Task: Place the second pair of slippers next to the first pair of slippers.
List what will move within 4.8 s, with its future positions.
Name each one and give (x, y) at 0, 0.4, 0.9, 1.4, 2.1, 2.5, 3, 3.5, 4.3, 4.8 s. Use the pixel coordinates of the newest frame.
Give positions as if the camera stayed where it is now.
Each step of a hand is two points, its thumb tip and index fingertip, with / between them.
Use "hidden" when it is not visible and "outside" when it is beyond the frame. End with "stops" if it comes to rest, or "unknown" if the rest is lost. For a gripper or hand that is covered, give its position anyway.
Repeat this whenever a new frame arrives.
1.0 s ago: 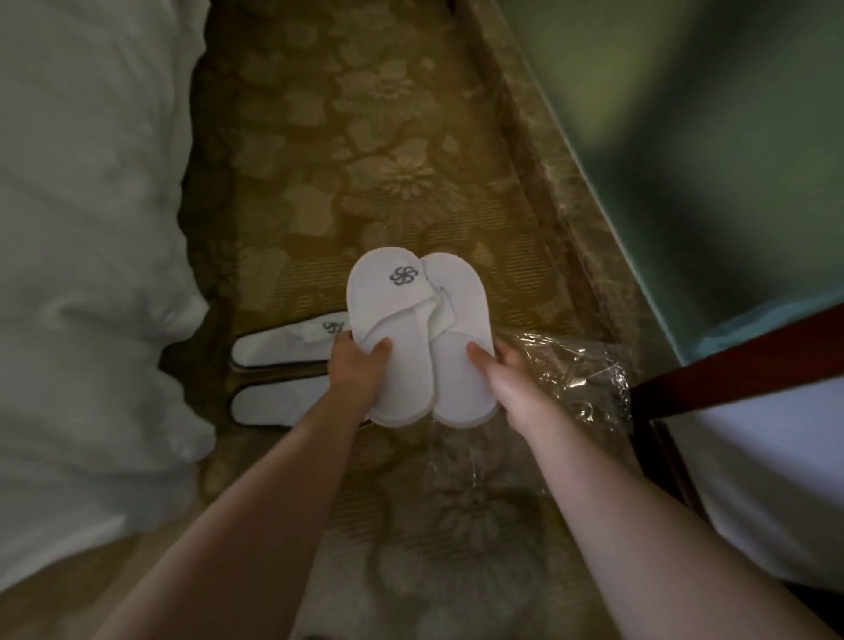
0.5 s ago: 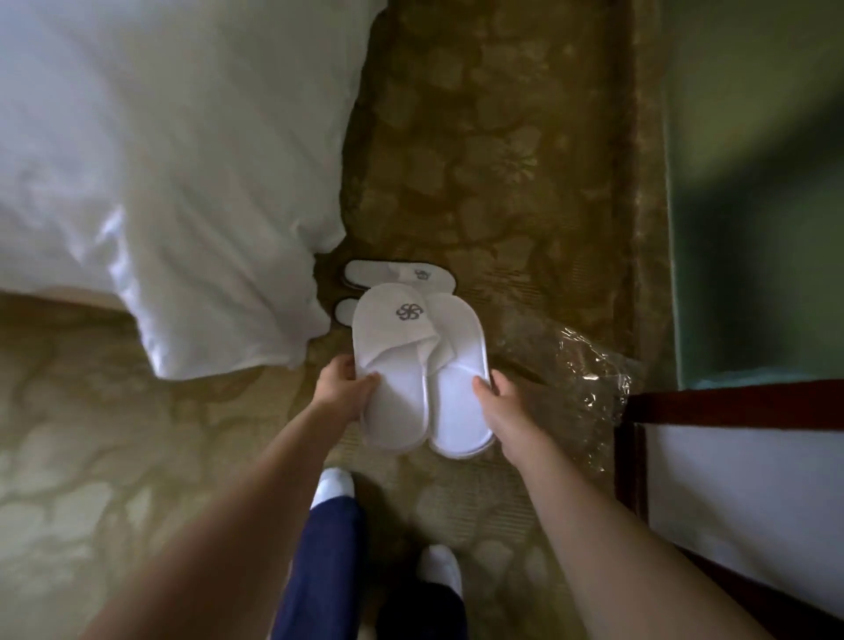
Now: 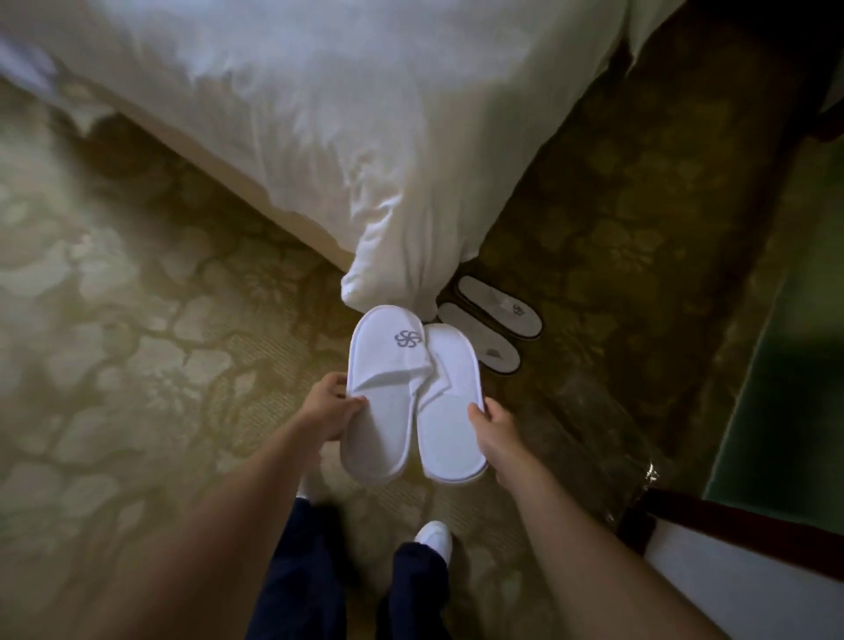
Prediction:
white slipper with flower logo: (384, 392) (181, 358) outside outside outside outside outside outside (22, 16) (46, 48)
plain white slipper: (450, 401) (261, 354) outside outside outside outside outside outside outside (95, 39)
left hand: (363, 398)/(356, 382) (148, 373)/(157, 356) outside outside outside outside outside outside (15, 21)/(21, 27) (42, 59)/(49, 63)
right hand: (469, 406)/(478, 400) (277, 352)/(291, 350) outside/(26, 260) outside outside outside outside outside outside (101, 27)/(112, 31)

